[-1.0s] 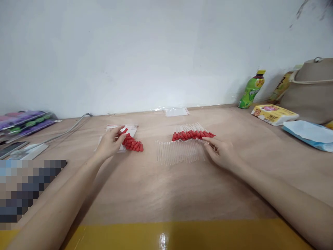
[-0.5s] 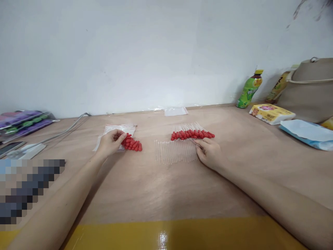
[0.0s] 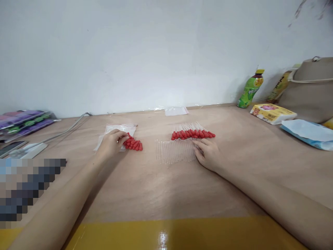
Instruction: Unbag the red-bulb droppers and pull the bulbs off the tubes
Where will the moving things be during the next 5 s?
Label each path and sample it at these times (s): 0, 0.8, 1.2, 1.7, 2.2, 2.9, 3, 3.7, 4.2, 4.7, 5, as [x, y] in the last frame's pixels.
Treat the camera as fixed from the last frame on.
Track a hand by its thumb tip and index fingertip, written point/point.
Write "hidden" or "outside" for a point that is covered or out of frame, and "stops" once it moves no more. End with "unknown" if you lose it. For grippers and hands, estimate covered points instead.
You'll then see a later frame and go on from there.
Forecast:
red rubber bulb: [173, 137] [173, 137] [173, 135] [162, 137] [159, 150] [167, 160] [169, 162] [170, 166] [171, 169] [135, 134] [133, 133]
clear glass dropper tube: hidden hidden hidden [167, 128] [173, 140] [180, 160] [180, 162] [179, 166] [180, 169] [202, 142] [203, 145]
left hand: [128, 137]/[128, 137] [170, 138]/[166, 138] [177, 133]/[172, 136] [160, 139]/[159, 143] [156, 154]/[156, 154] [168, 163]/[168, 157] [172, 165]/[174, 159] [174, 168]/[176, 165] [173, 171]/[176, 168] [142, 134]/[143, 134] [138, 135]/[140, 135]
right hand: [196, 148]/[192, 143] [196, 147]/[192, 143] [194, 150]/[191, 144] [192, 150]/[191, 143] [200, 143]/[194, 139] [184, 162]/[180, 158] [183, 163]/[178, 159] [182, 169]/[176, 164] [189, 171]/[180, 167] [207, 143]/[203, 143] [211, 144]/[207, 145]

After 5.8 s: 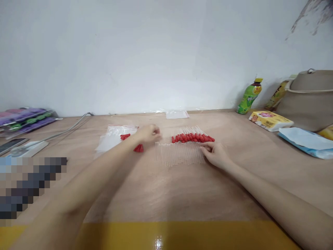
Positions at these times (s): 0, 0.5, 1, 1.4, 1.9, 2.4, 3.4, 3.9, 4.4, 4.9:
red rubber bulb: [173, 140] [173, 139] [166, 130] [168, 165] [172, 167] [172, 170] [137, 130] [136, 135] hidden hidden
clear glass dropper tube: hidden hidden [171, 122] [179, 166] [179, 168] [179, 170] [194, 143] [192, 153] hidden hidden
left hand: [161, 136]/[158, 136] [175, 136]/[173, 138] [167, 131]/[167, 129] [166, 167]/[167, 167] [174, 170]/[176, 165] [173, 172]/[176, 170] [138, 132]/[141, 128] [141, 136]/[138, 135] [172, 134]/[166, 136] [178, 134]/[173, 138]
right hand: [202, 148]/[200, 147] [199, 150]/[196, 150] [198, 152]/[194, 150] [181, 170]/[177, 155] [181, 170]/[175, 165] [184, 173]/[176, 169] [198, 146]/[193, 142] [190, 153]/[188, 150] [187, 160]/[187, 152] [196, 148]/[194, 146]

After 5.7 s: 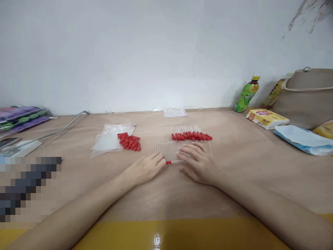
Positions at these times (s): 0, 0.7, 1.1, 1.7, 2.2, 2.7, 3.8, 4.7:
red rubber bulb: [168, 162] [169, 166] [169, 168] [138, 126] [132, 132] [135, 135] stops
clear glass dropper tube: [179, 162] [177, 166] [177, 169] [192, 145] [191, 147] hidden hidden hidden
red rubber bulb: hidden hidden hidden hidden hidden hidden [156, 148] [159, 157]
clear glass dropper tube: hidden hidden hidden hidden hidden hidden [158, 131] [176, 152]
left hand: [163, 165]/[160, 166] [171, 168]/[172, 167] [169, 169]/[171, 170] [138, 127]/[141, 126] [139, 129]/[135, 131] [174, 130]/[169, 134] [157, 141]/[155, 146] [163, 158]/[162, 156]
right hand: [182, 166]/[178, 155] [182, 167]/[175, 165] [184, 169]/[176, 166] [193, 150]/[187, 143] [192, 148]/[187, 146] [185, 155]/[185, 149] [205, 147]/[204, 147] [203, 139]/[203, 142]

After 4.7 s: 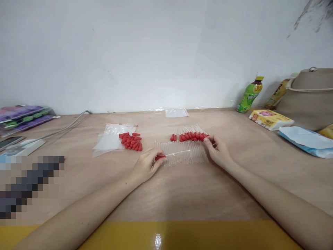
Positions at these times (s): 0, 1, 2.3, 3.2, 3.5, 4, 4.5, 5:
red rubber bulb: [161, 157] [172, 167] [163, 152] hidden hidden hidden hidden hidden
clear glass dropper tube: [178, 153] [179, 167] [191, 151] hidden hidden hidden hidden hidden
red rubber bulb: [172, 138] [172, 138] [172, 138] [172, 138] [172, 138] [169, 130] [167, 149] [170, 155]
clear glass dropper tube: hidden hidden hidden hidden hidden [173, 121] [179, 150] [178, 156]
left hand: [165, 158]/[164, 156] [173, 169]/[176, 167] [160, 156]/[166, 149] [169, 134]/[167, 135] [173, 136]/[168, 139] [169, 131]/[167, 133] [164, 152]/[164, 150] [173, 158]/[175, 152]
right hand: [205, 140]/[205, 143] [183, 168]/[181, 169] [187, 152]/[190, 149] [210, 144]/[209, 143] [209, 144]/[208, 144] [207, 139]/[208, 140] [185, 155]/[181, 145] [179, 157]/[173, 155]

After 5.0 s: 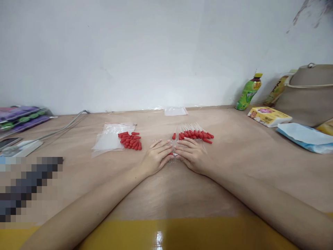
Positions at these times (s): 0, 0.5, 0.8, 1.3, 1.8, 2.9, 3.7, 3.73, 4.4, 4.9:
red rubber bulb: [170, 154] [170, 157] [170, 158] [167, 158] [136, 123] hidden hidden hidden hidden hidden
clear glass dropper tube: [177, 154] [178, 157] [177, 157] [176, 157] [186, 140] hidden hidden hidden hidden hidden
red rubber bulb: [174, 136] [174, 136] [174, 136] [174, 136] [174, 136] [173, 137] [170, 152] [170, 152] [170, 157] [170, 160]
clear glass dropper tube: hidden hidden hidden hidden hidden hidden [179, 152] [179, 152] [177, 157] [177, 159]
left hand: [172, 157]/[175, 151] [172, 158]/[174, 157] [171, 159]/[172, 159] [168, 159]/[170, 158] [137, 125]/[140, 123] [175, 134]/[171, 137] [169, 154]/[168, 153] [169, 154]/[169, 151] [173, 156]/[176, 152] [172, 159]/[175, 157]
right hand: [179, 156]/[173, 154] [180, 159]/[173, 158] [181, 159]/[174, 158] [183, 159]/[176, 157] [189, 142]/[184, 138] [181, 154]/[182, 149] [181, 153]/[176, 148] [181, 153]/[176, 149] [178, 156]/[172, 148] [178, 160]/[172, 155]

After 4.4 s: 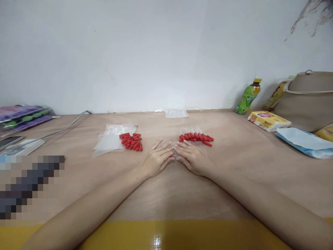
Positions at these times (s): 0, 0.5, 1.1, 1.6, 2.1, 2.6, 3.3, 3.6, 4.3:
red rubber bulb: [171, 158] [171, 161] [170, 161] [158, 157] [135, 125] [133, 131] hidden hidden hidden
clear glass dropper tube: [177, 158] [177, 161] [177, 161] [189, 156] [187, 144] [185, 152] hidden hidden hidden
glass dropper with red bulb: hidden [181, 136] [181, 136] [181, 136] [181, 136] [181, 136] [181, 135] [179, 133] [169, 156]
left hand: [173, 158]/[176, 154] [172, 161]/[175, 159] [171, 163]/[172, 161] [164, 160]/[168, 157] [137, 128]/[137, 125] [138, 129]/[133, 131] [187, 137]/[180, 139] [182, 135]/[178, 140] [161, 158]/[160, 157]
right hand: [178, 158]/[172, 150] [178, 162]/[172, 157] [180, 163]/[175, 158] [188, 157]/[181, 153] [190, 146]/[185, 143] [181, 154]/[181, 150] [194, 142]/[194, 145] [194, 142]/[194, 145] [178, 161]/[172, 151]

